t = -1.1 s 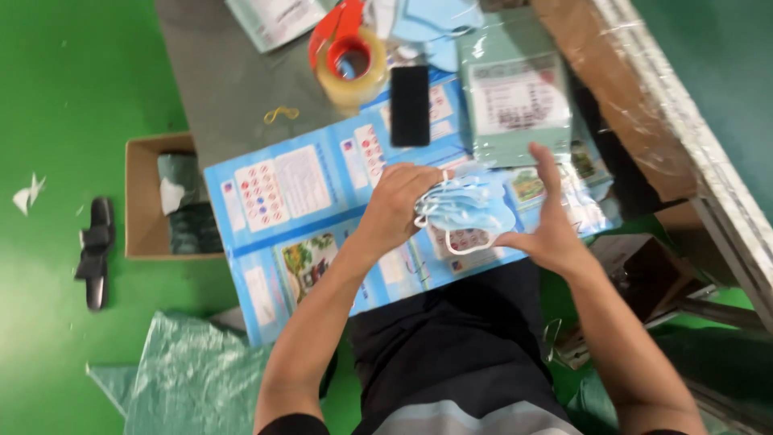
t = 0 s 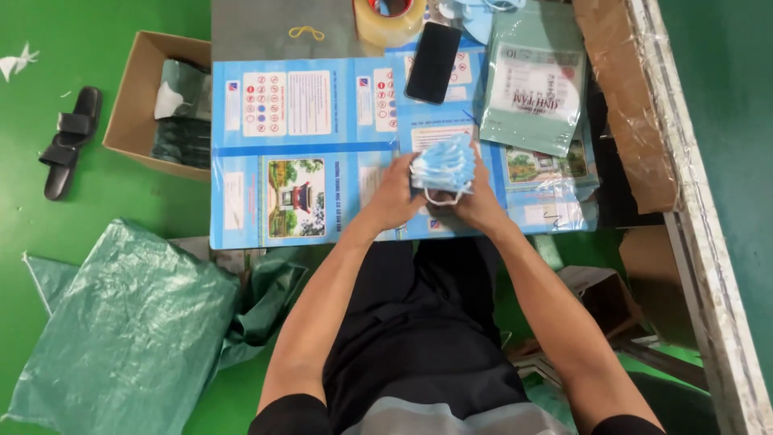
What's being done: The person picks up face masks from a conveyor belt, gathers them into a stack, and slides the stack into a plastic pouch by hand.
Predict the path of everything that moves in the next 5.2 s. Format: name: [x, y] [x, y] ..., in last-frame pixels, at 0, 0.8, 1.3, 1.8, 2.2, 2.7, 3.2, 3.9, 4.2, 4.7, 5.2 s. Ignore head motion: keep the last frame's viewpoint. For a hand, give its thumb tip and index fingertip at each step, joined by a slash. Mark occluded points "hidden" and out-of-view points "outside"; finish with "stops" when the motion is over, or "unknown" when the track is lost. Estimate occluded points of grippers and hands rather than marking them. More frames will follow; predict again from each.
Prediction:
stack of blue face masks: [442, 169] [431, 102] [430, 161] [401, 104] [411, 95] [461, 130] [462, 162] [531, 143] [501, 163] hidden hidden
green printed plastic pouch: [531, 92] [531, 92] [531, 92] [531, 92] [534, 95] [512, 100] [504, 97] [529, 140] [500, 174] [478, 202] [475, 211]
left hand: [429, 193]/[419, 155] [422, 104]/[411, 92] [414, 170]/[411, 120] [380, 110]/[396, 106] [385, 95]/[402, 94] [428, 114]/[443, 108] [452, 139]/[453, 138] [458, 154]/[464, 159] [455, 149]/[461, 149] [478, 173]/[487, 137] [466, 187]/[482, 182]
right hand: [437, 190]/[456, 143] [419, 218]/[422, 192] [433, 182]/[446, 154] [531, 137]/[530, 121] [531, 127]/[531, 121] [494, 149]/[494, 136] [476, 137]/[498, 124] [485, 160]/[491, 148] [435, 226]/[432, 216] [494, 185]/[504, 183] [502, 202]/[501, 185]

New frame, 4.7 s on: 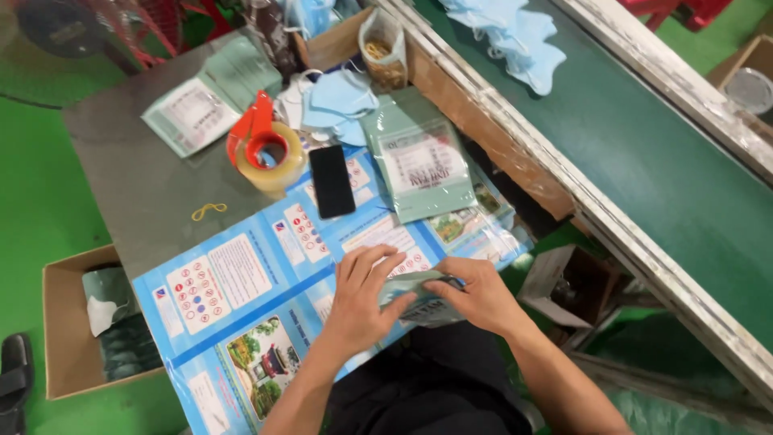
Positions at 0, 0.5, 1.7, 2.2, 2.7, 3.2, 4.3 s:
bunch of blue face masks: [519, 43] [519, 43] [519, 43] [551, 65] [571, 103] [411, 260] [342, 270]
left hand: [410, 295]/[400, 262] [406, 302]/[418, 292] [414, 260]/[412, 241] [415, 274]/[413, 254] [412, 267]/[408, 246] [393, 267]/[395, 246] [344, 289]/[336, 270]
right hand: [428, 284]/[435, 275] [443, 296]/[435, 285] outside [549, 63]/[612, 74] [580, 114]/[582, 117] [442, 245]/[435, 232] [362, 296]/[363, 248]

